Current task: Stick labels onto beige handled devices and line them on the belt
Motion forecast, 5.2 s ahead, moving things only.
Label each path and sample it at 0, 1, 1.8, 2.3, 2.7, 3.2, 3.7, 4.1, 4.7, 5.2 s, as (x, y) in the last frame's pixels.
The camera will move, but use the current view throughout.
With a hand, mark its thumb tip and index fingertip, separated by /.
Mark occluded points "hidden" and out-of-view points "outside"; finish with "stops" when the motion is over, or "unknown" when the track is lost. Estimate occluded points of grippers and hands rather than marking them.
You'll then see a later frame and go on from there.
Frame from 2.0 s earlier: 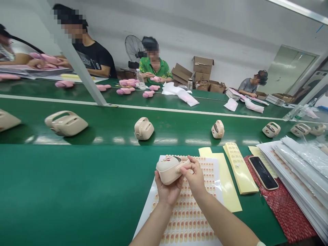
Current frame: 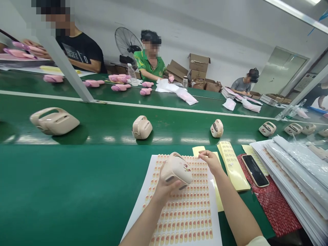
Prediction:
beige handled device: (177, 171) (189, 181) (189, 182) (189, 181) (189, 183) (192, 169) (193, 128) (200, 129) stops
beige handled device: (142, 128) (142, 128) (142, 128) (142, 128) (142, 128) (142, 128) (142, 128) (136, 120) (174, 158) (183, 180)
left hand: (177, 182)/(169, 161) (191, 195)/(185, 168) (192, 194)/(186, 169) (190, 193)/(185, 168) (190, 196)/(188, 171) (189, 186)/(180, 164) (192, 189)/(193, 171) (192, 191)/(193, 170) (164, 172)/(178, 162) (162, 182)/(174, 170)
right hand: (198, 155)/(198, 159) (190, 172)/(190, 176) (189, 173)/(191, 177) (197, 178)/(187, 170) (190, 170)/(187, 158) (194, 153)/(200, 156) (195, 125)/(196, 123) (155, 127)/(160, 121) (190, 145)/(196, 155) (218, 163)/(218, 160)

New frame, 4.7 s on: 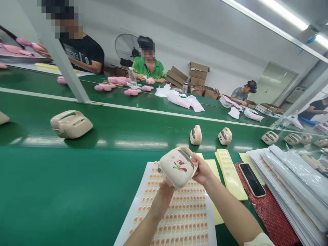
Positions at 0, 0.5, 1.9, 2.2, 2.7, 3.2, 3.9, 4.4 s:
beige handled device: (177, 167) (180, 190) (184, 190) (183, 190) (183, 189) (179, 189) (172, 181) (163, 177)
left hand: (160, 180)/(175, 169) (158, 191)/(171, 177) (176, 186)/(175, 172) (176, 186)/(175, 173) (177, 186)/(174, 172) (170, 178)/(171, 174) (156, 177)/(162, 169) (144, 179)/(159, 164)
right hand: (189, 152)/(194, 162) (215, 172)/(216, 167) (186, 184)/(189, 186) (186, 184)/(187, 186) (187, 185)/(188, 188) (235, 163)/(233, 165) (207, 166)/(206, 161) (185, 167)/(186, 171)

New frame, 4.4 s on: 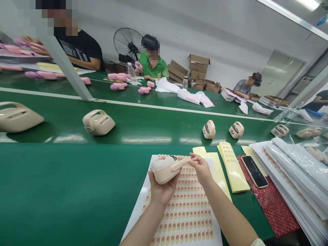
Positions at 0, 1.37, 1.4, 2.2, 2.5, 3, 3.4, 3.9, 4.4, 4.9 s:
beige handled device: (167, 169) (165, 170) (164, 169) (191, 180) (191, 181) (190, 181) (191, 182) (189, 181) (185, 135) (194, 126)
left hand: (150, 171)/(163, 157) (149, 173)/(162, 158) (148, 174)/(162, 158) (191, 193)/(188, 168) (191, 194)/(187, 169) (191, 193)/(188, 169) (191, 194)/(189, 171) (193, 196)/(186, 168) (189, 178)/(188, 172) (187, 180)/(187, 178)
right hand: (188, 160)/(190, 163) (182, 159)/(181, 152) (184, 157)/(182, 151) (189, 171)/(190, 174) (189, 173)/(189, 176) (191, 179)/(186, 174) (187, 183)/(189, 158) (190, 163)/(190, 164) (188, 134)/(192, 133) (191, 139)/(192, 131)

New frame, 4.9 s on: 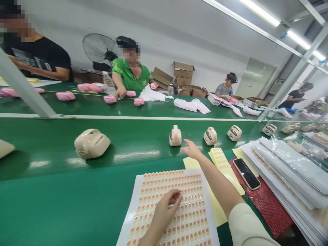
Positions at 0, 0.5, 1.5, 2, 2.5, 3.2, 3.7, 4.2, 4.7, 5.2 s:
beige handled device: (92, 144) (92, 144) (92, 144) (92, 144) (92, 144) (112, 141) (129, 143) (184, 203) outside (168, 218)
left hand: (181, 196)/(181, 193) (182, 199)/(181, 196) (182, 198)/(181, 196) (183, 198)/(181, 196) (184, 199)/(182, 194) (108, 136)/(108, 136) (125, 142)/(124, 148) (186, 208)/(187, 200) (158, 215)/(171, 206) (137, 202)/(158, 187)
right hand: (181, 149)/(183, 140) (232, 167)/(230, 168) (230, 165)/(229, 166) (230, 165)/(229, 166) (228, 162)/(227, 163) (173, 200)/(174, 203) (177, 193)/(179, 196) (184, 189)/(183, 191) (203, 174)/(202, 182) (197, 181)/(198, 184)

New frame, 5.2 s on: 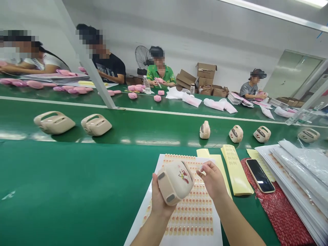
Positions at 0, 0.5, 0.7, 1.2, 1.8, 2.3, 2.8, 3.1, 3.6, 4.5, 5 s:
beige handled device: (175, 182) (181, 180) (181, 181) (182, 181) (183, 181) (172, 182) (169, 188) (169, 186) (171, 175) (173, 177) (166, 183)
left hand: (157, 171)/(172, 166) (169, 167)/(181, 167) (169, 167)/(179, 166) (170, 167)/(177, 166) (170, 169)/(181, 168) (153, 184)/(163, 170) (149, 186)/(157, 172) (150, 187)/(159, 172) (157, 179)/(167, 165) (159, 180)/(174, 163) (160, 192)/(162, 171)
right hand: (203, 166)/(204, 170) (186, 178)/(191, 182) (186, 179)/(191, 182) (186, 179)/(191, 183) (186, 185)/(188, 189) (238, 158)/(238, 162) (213, 158)/(211, 154) (194, 159)/(193, 158) (183, 170)/(186, 174) (181, 177)/(189, 159) (193, 157)/(192, 155)

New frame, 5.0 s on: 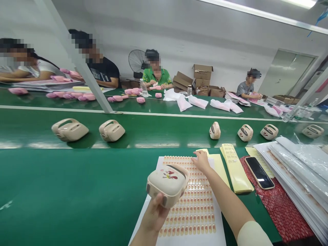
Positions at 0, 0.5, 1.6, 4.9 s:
beige handled device: (167, 184) (182, 187) (186, 191) (188, 133)
left hand: (161, 194)/(162, 173) (185, 200)/(177, 173) (187, 201)/(185, 174) unknown
right hand: (192, 158)/(191, 156) (187, 163)/(189, 167) (192, 183)/(188, 184) (237, 160)/(236, 162)

